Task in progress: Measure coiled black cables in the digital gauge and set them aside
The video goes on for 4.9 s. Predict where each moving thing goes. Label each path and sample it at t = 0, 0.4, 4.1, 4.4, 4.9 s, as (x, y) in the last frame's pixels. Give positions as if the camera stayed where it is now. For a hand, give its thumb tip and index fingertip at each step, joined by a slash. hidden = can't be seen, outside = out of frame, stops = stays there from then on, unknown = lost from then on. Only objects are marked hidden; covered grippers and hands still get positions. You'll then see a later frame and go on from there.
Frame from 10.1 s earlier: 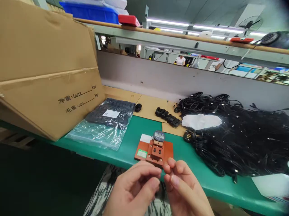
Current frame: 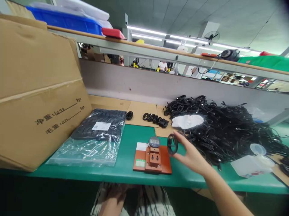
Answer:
coiled black cable: (173, 144) (150, 208) hidden hidden hidden
left hand: (127, 196)/(127, 193) (137, 204)/(145, 189) unknown
right hand: (174, 152)/(174, 131) outside/(153, 181) unknown

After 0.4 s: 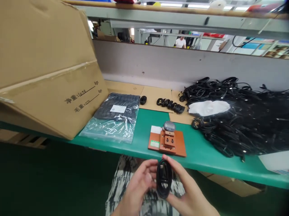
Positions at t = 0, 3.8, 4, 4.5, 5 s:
coiled black cable: (164, 179) hidden hidden hidden (160, 192)

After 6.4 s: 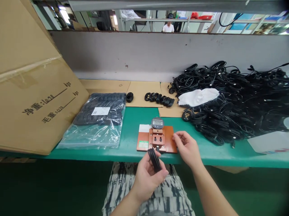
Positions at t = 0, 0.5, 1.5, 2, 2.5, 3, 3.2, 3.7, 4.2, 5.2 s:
left hand: (168, 169)/(160, 157) (167, 168)/(159, 157) (166, 163)/(159, 154) stops

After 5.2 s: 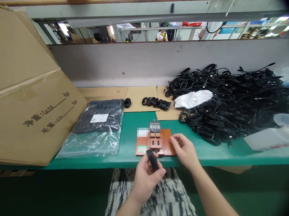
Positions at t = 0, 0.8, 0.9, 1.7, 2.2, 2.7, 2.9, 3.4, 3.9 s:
coiled black cable: (153, 161) (153, 161) (153, 162) (142, 186) (145, 189) (146, 190) (146, 190) (151, 188) (145, 190)
left hand: (165, 167)/(158, 158) (165, 167)/(158, 158) (165, 169)/(158, 159) (145, 198)/(140, 162) (138, 177)/(152, 167) (140, 177)/(152, 167) (140, 179)/(152, 169) (149, 182)/(157, 175) (135, 177)/(152, 188)
right hand: (171, 138)/(171, 140) (171, 138)/(171, 140) (171, 138)/(171, 140) (153, 176)/(153, 179) (149, 188)/(151, 188) (149, 189)/(150, 192) (149, 187)/(152, 193) (157, 188)/(154, 174) (150, 191)/(142, 178)

